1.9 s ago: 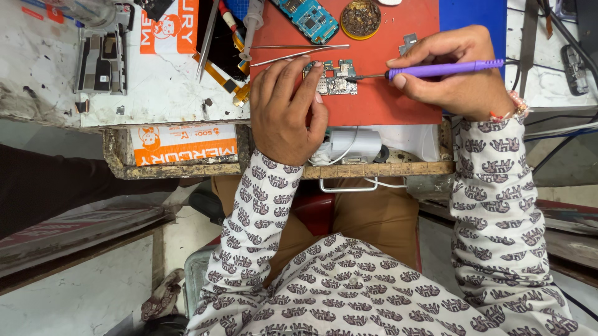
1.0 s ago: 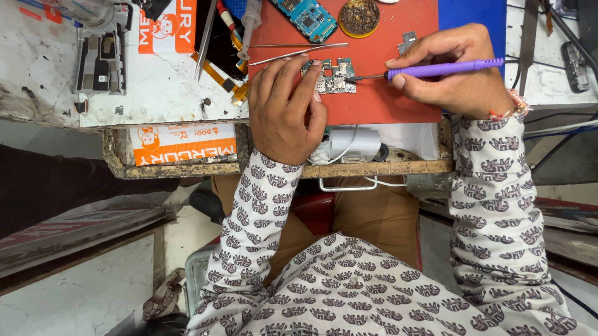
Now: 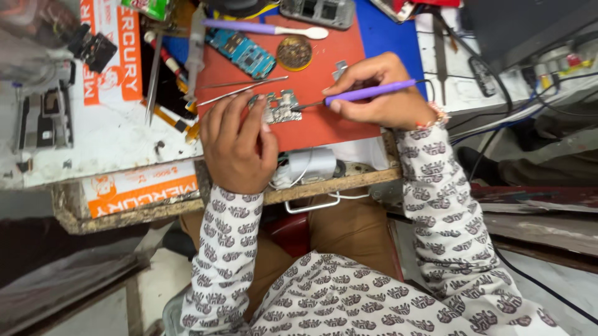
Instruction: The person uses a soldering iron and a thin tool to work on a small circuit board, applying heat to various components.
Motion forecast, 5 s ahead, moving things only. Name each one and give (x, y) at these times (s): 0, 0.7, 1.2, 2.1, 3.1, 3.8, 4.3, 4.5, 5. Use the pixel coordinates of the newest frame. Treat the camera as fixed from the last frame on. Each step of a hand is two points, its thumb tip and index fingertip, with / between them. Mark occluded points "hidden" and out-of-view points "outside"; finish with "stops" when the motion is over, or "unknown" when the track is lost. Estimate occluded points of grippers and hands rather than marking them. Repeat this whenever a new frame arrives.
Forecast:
left hand: (264, 127)/(263, 96) (266, 132)/(269, 106) (275, 124)/(279, 100) (258, 127)/(253, 96) stops
right hand: (336, 104)/(332, 95) (340, 118)/(335, 107) (343, 117)/(337, 108) (333, 103)/(335, 95) (333, 103)/(336, 96) (335, 104)/(338, 97) stops

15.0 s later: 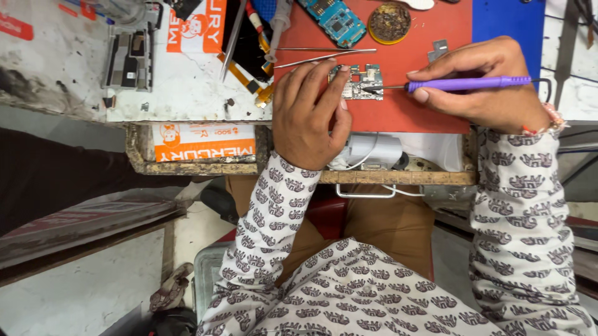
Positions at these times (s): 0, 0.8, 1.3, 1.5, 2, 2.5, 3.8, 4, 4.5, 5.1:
left hand: (339, 101)/(344, 67) (340, 103)/(345, 67) (339, 103)/(345, 68) (341, 102)/(345, 69) (341, 102)/(345, 69) (341, 102)/(345, 69) (342, 100)/(349, 67) (343, 100)/(349, 67) (343, 100)/(350, 66) (325, 103)/(298, 51)

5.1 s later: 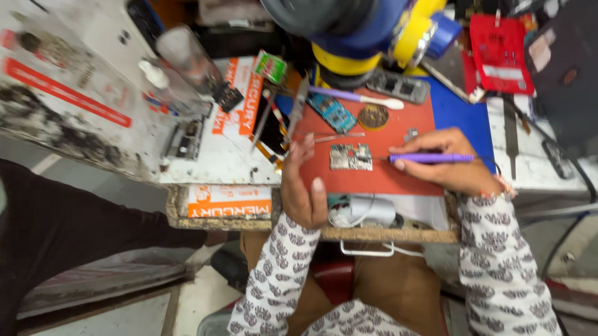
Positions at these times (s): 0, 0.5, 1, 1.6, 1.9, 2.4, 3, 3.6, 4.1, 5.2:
left hand: (319, 177)/(299, 142) (331, 170)/(324, 136) (333, 178)/(334, 138) (334, 174)/(332, 138) (333, 173)/(331, 139) (332, 173)/(334, 151) (335, 174)/(337, 152) (334, 173)/(336, 153) (340, 173)/(343, 155) (333, 170)/(336, 149)

